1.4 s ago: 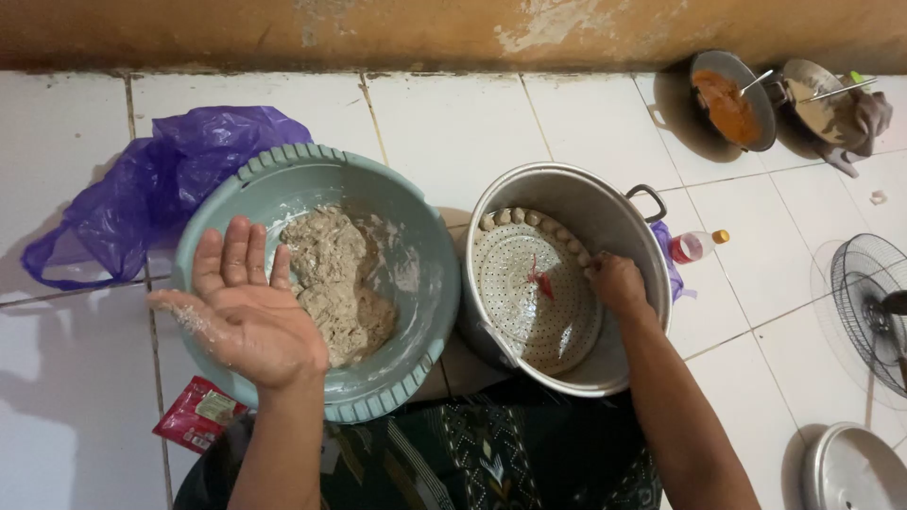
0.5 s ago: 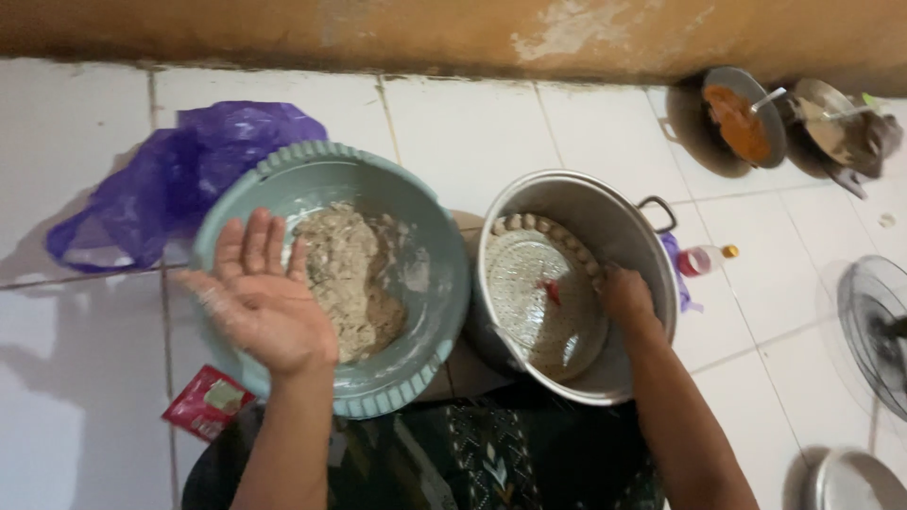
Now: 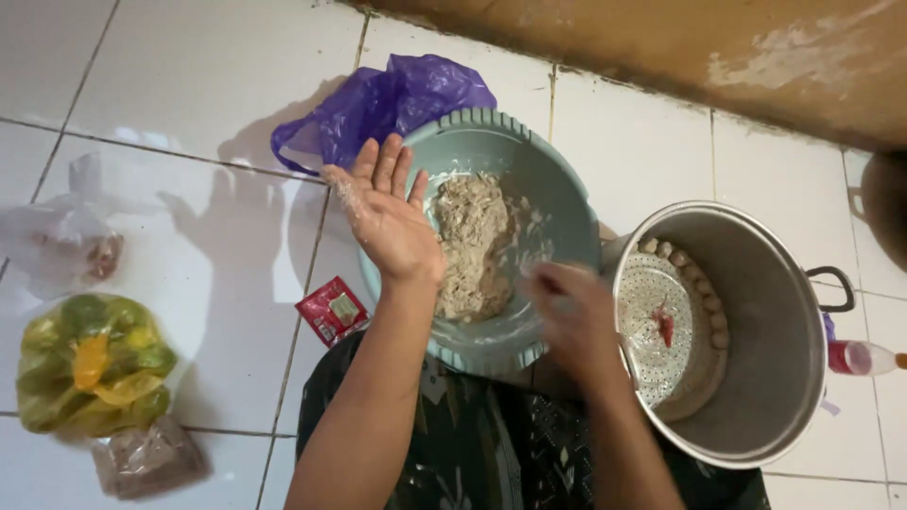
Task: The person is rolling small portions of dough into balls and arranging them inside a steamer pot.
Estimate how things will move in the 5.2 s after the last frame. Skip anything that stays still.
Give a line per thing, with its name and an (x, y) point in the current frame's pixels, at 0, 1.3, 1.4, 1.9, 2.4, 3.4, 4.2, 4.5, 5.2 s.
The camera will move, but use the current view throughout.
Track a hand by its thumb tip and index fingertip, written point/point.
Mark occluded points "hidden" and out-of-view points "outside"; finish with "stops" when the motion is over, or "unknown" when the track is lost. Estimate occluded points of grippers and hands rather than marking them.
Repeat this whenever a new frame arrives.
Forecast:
small dough ball: hidden hidden hidden hidden hidden hidden hidden (489, 263) (525, 251)
right hand: (528, 285)/(534, 278) (460, 298)/(460, 272) (450, 297)/(451, 273) (465, 274)/(463, 266) (493, 239)/(485, 234) (465, 270)/(468, 260) (482, 295)/(477, 281) (487, 259)/(479, 251) (535, 226)/(516, 231)

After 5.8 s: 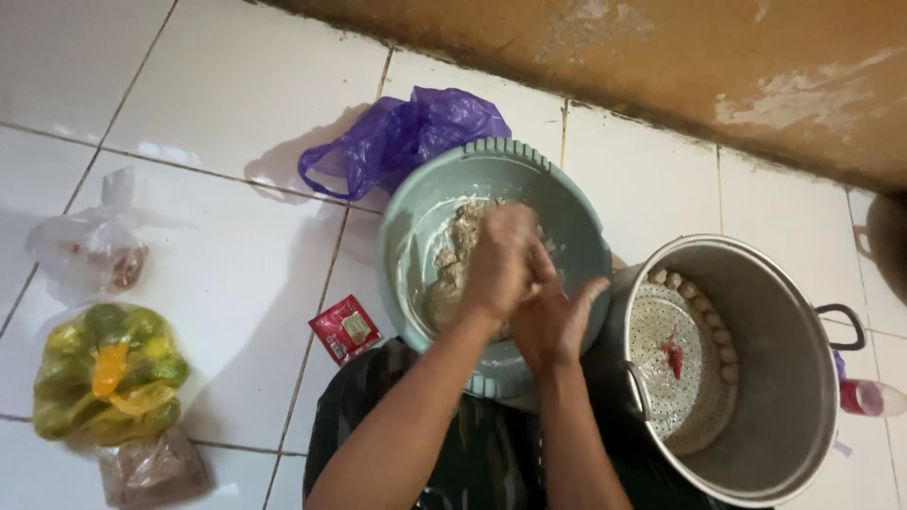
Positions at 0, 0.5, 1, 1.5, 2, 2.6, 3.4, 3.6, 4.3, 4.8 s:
small dough ball: (529, 288) (534, 303) (542, 327) (557, 372) (570, 379) (577, 382) hidden hidden (727, 393) (724, 390)
left hand: (523, 207)/(522, 209) (513, 230)/(553, 186) (631, 372)/(658, 242) (520, 419)/(601, 238) (571, 408)/(605, 245) (479, 308)/(508, 233) (472, 241)/(469, 200) (476, 240)/(470, 199) (480, 231)/(471, 197) (475, 226)/(474, 198)
right hand: (611, 282)/(528, 242) (597, 397)/(586, 272) (635, 282)/(673, 263) (598, 427)/(633, 269) (721, 495)/(695, 286) (573, 388)/(580, 374) (743, 394)/(744, 395) stops

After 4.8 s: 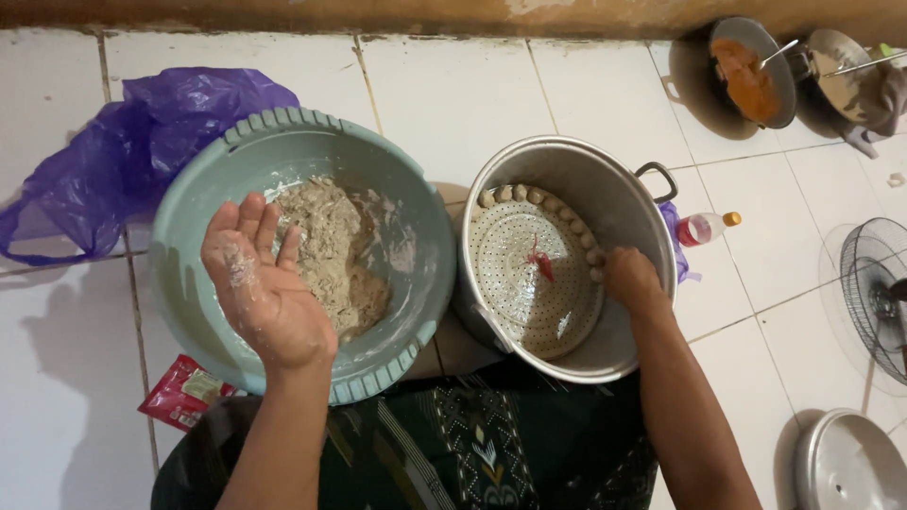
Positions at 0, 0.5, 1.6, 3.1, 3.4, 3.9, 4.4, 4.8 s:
left hand: (230, 245)/(229, 205) (229, 242)/(229, 203) (218, 212)/(209, 211) (117, 228)/(137, 201) (119, 234)/(133, 205) (114, 227)/(137, 202) (111, 229)/(136, 203) (121, 227)/(141, 201)
right hand: (612, 268)/(614, 272) (611, 268)/(614, 273) (601, 266)/(601, 267) (377, 303)/(380, 299) (373, 303)/(380, 295) (346, 296)/(346, 281) (348, 310)/(351, 287) (339, 294)/(337, 288)

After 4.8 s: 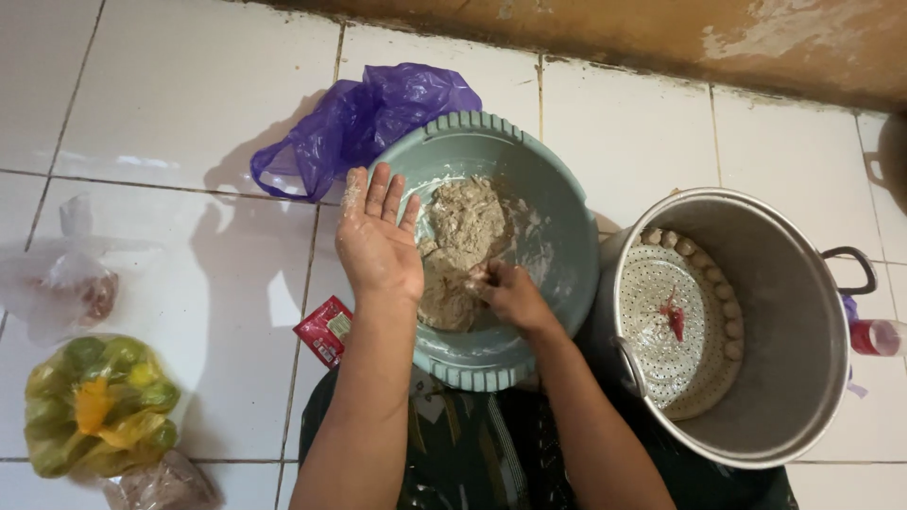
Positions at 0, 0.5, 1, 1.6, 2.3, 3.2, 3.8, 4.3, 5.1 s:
small dough ball: (479, 275) (511, 270) (498, 262) (505, 251) hidden hidden (520, 347) (751, 367) hidden
left hand: (351, 182)/(361, 166) (494, 235)/(493, 210) (502, 251)/(501, 248) (501, 237)/(495, 221) (549, 299)/(581, 203) (514, 327)/(553, 209) (478, 367)/(494, 214) (333, 281)/(403, 207) (340, 243)/(400, 189)
right hand: (471, 284)/(471, 278) (529, 260)/(515, 254) (514, 250)/(506, 247) (524, 241)/(506, 243) (585, 333)/(590, 242) (635, 467)/(598, 243) (609, 445)/(558, 247) (761, 373)/(768, 342) (741, 369)/(745, 372)

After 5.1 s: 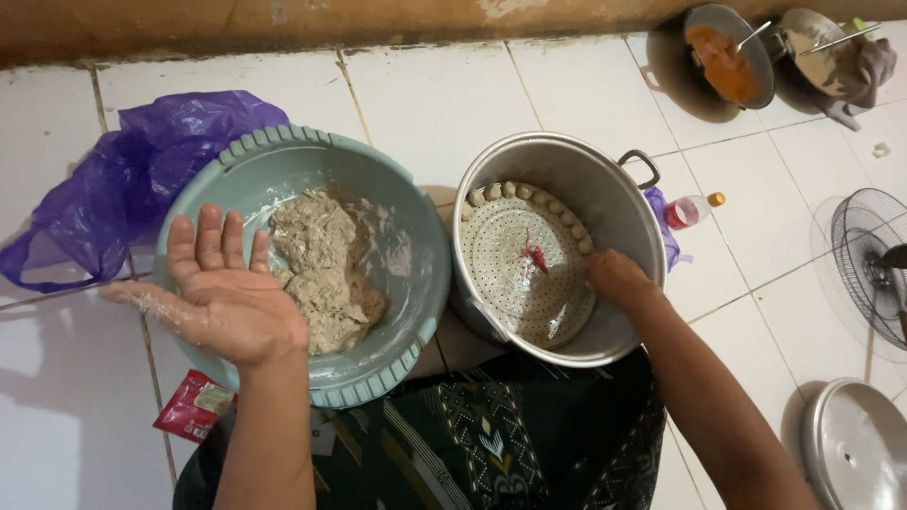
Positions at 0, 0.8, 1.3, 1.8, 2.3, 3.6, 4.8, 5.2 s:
small dough ball: hidden (589, 278) (580, 278) (533, 291) stops
left hand: (115, 304)/(186, 222) (97, 306)/(183, 224) (84, 309)/(171, 230) (57, 291)/(120, 208) (43, 301)/(113, 216) (54, 277)/(121, 208) (54, 279)/(127, 213) (58, 279)/(132, 212)
right hand: (593, 273)/(597, 274) (604, 267)/(612, 268) (592, 267)/(596, 269) (381, 259)/(375, 247) (336, 312)/(340, 301) (331, 291)/(333, 283) (342, 317)/(340, 303) (341, 322)/(339, 306)

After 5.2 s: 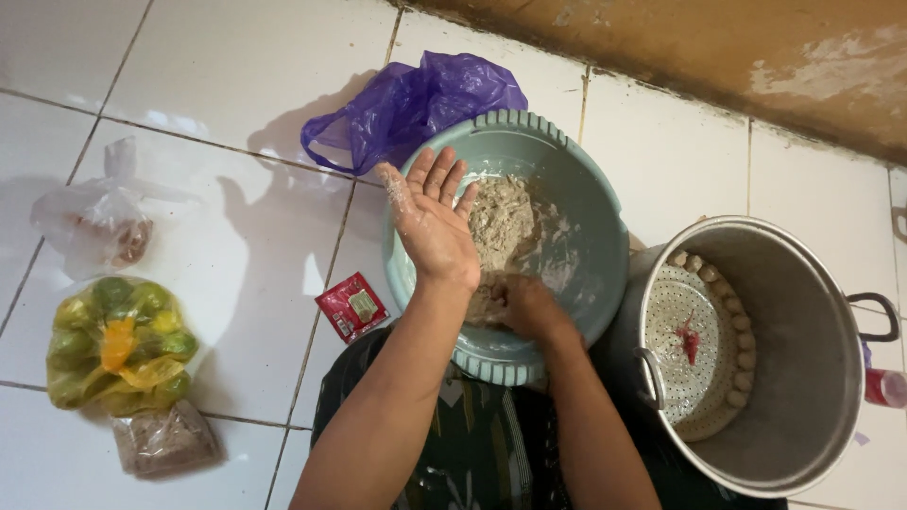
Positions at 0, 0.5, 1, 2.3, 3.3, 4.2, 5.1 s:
small dough ball: hidden (494, 268) (544, 268) (574, 262) hidden hidden (583, 336)
left hand: (379, 176)/(432, 149) (381, 174)/(433, 148) (382, 174)/(437, 150) (538, 189)/(530, 175) (528, 251)/(554, 164) (551, 324)/(597, 218) (579, 385)/(619, 219)
right hand: (492, 312)/(497, 298) (507, 278)/(496, 263) (545, 251)/(540, 253) (594, 245)/(569, 246) (599, 368)/(560, 243) (659, 459)/(644, 281) (771, 478)/(707, 252)

